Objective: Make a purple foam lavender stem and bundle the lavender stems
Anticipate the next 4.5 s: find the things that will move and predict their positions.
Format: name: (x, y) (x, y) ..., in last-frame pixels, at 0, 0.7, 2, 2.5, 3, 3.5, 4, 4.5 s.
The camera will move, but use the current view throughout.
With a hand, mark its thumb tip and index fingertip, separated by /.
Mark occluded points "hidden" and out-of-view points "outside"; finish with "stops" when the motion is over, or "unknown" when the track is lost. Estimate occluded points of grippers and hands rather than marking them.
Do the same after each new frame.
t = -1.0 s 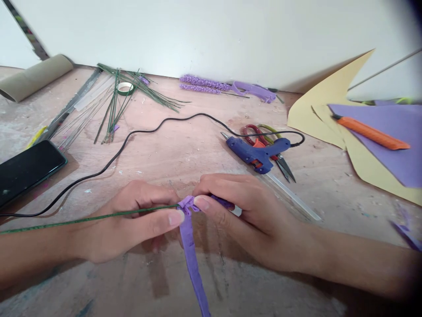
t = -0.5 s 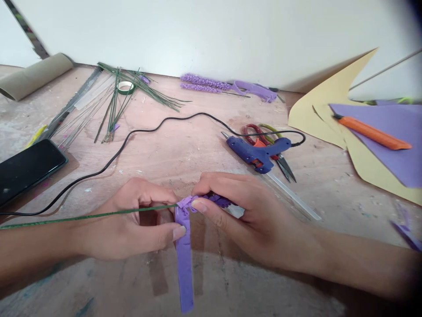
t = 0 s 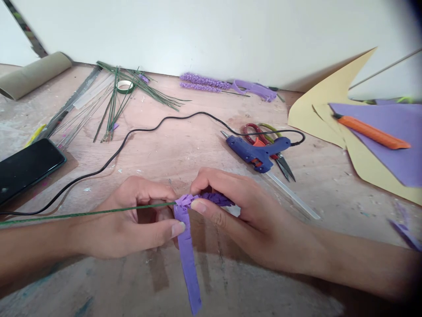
green wire stem with purple foam lavender wrap: (184, 203) (185, 202) (185, 203) (185, 203) (179, 196) (175, 182) (174, 177) (176, 177)
blue hot glue gun: (256, 153) (256, 153) (256, 153) (256, 153) (256, 151) (257, 153) (259, 218) (243, 209)
left hand: (187, 226)/(175, 237) (182, 199)/(175, 229) (187, 206)/(171, 234) (184, 208)/(168, 237) (173, 198)/(164, 238) (168, 181)/(163, 219) (166, 172)/(164, 212) (165, 174)/(170, 212)
right hand: (194, 198)/(197, 207) (193, 202)/(192, 218) (192, 204)/(200, 219) (189, 208)/(193, 215) (276, 150)/(250, 142) (253, 161)/(249, 143) (228, 211)/(223, 198) (223, 211)/(216, 201)

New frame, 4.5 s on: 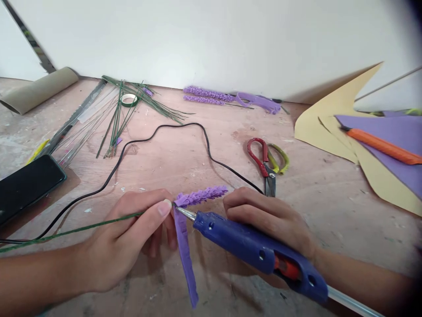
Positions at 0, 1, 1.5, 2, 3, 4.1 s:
blue hot glue gun: (260, 253) (263, 246) (264, 252) (261, 252) (258, 254) (262, 192)
left hand: (170, 200)/(175, 241) (170, 201)/(176, 234) (172, 201)/(171, 237) (171, 202)/(173, 233) (170, 201)/(170, 240) (167, 201)/(164, 239)
right hand: (235, 247)/(225, 229) (230, 235)/(235, 232) (231, 241)/(236, 237) (230, 242)/(236, 236) (230, 244)/(237, 239) (268, 192)/(257, 188)

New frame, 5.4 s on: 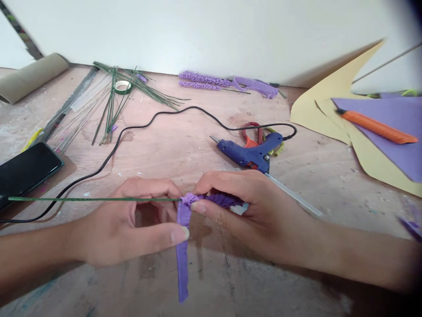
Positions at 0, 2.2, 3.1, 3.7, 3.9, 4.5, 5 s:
left hand: (189, 227)/(184, 227) (180, 198)/(184, 223) (179, 199)/(177, 233) (179, 200)/(178, 229) (184, 221)/(174, 230) (180, 202)/(179, 229) (178, 199)/(175, 231)
right hand: (195, 201)/(202, 213) (196, 206)/(195, 212) (193, 199)/(203, 208) (195, 195)/(205, 217) (193, 194)/(200, 210) (197, 202)/(205, 210) (196, 194)/(199, 205)

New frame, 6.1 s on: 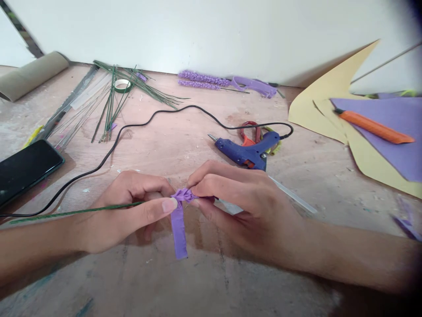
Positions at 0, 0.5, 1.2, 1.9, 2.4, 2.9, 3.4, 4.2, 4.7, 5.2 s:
green wire stem with purple foam lavender wrap: (182, 195) (179, 199) (181, 188) (176, 177) (179, 179) (180, 181) (179, 180) stops
blue hot glue gun: (246, 152) (246, 152) (246, 153) (280, 191) (253, 221) (252, 221) (254, 220) (256, 223) (255, 223) (249, 215)
left hand: (180, 199)/(174, 220) (176, 200)/(164, 222) (175, 188)/(177, 217) (169, 177)/(171, 207) (173, 180)/(176, 211) (173, 182)/(175, 211) (173, 182)/(175, 211) (172, 181)/(176, 210) (172, 180)/(173, 209) (170, 181)/(172, 209)
right hand: (196, 194)/(196, 207) (196, 197)/(195, 209) (266, 140)/(248, 139) (241, 182)/(241, 177) (226, 217)/(228, 206) (229, 214)/(229, 207) (223, 215)/(234, 210) (240, 218)/(234, 211) (229, 217)/(235, 213) (226, 213)/(232, 209)

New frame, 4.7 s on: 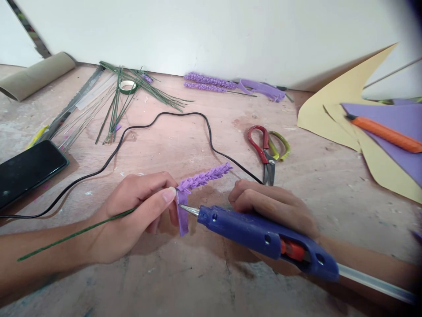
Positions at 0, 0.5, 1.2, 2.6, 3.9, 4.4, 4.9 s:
green wire stem with purple foam lavender wrap: (183, 187) (182, 185) (175, 184) (189, 213) (189, 208) (189, 212) (190, 212)
blue hot glue gun: (267, 239) (259, 229) hidden (258, 161) stops
left hand: (178, 187)/(177, 217) (175, 188)/(176, 216) (166, 182)/(172, 211) (185, 214)/(179, 237) (186, 245)/(178, 253) (187, 249)/(181, 254) (182, 211)/(174, 246)

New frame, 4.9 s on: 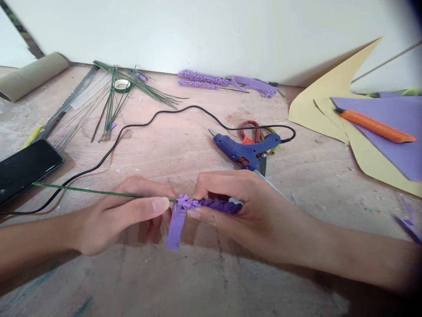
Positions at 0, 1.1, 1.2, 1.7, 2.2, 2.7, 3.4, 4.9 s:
left hand: (175, 201)/(168, 234) (172, 195)/(175, 222) (172, 195)/(175, 225) (171, 196)/(176, 225) (172, 197)/(179, 224) (172, 198)/(179, 225) (174, 199)/(180, 230) (179, 208)/(166, 239)
right hand: (189, 207)/(203, 218) (191, 199)/(202, 207) (191, 199)/(201, 209) (193, 197)/(202, 213) (194, 200)/(203, 211) (190, 194)/(203, 217) (191, 201)/(200, 208) (183, 208)/(182, 209)

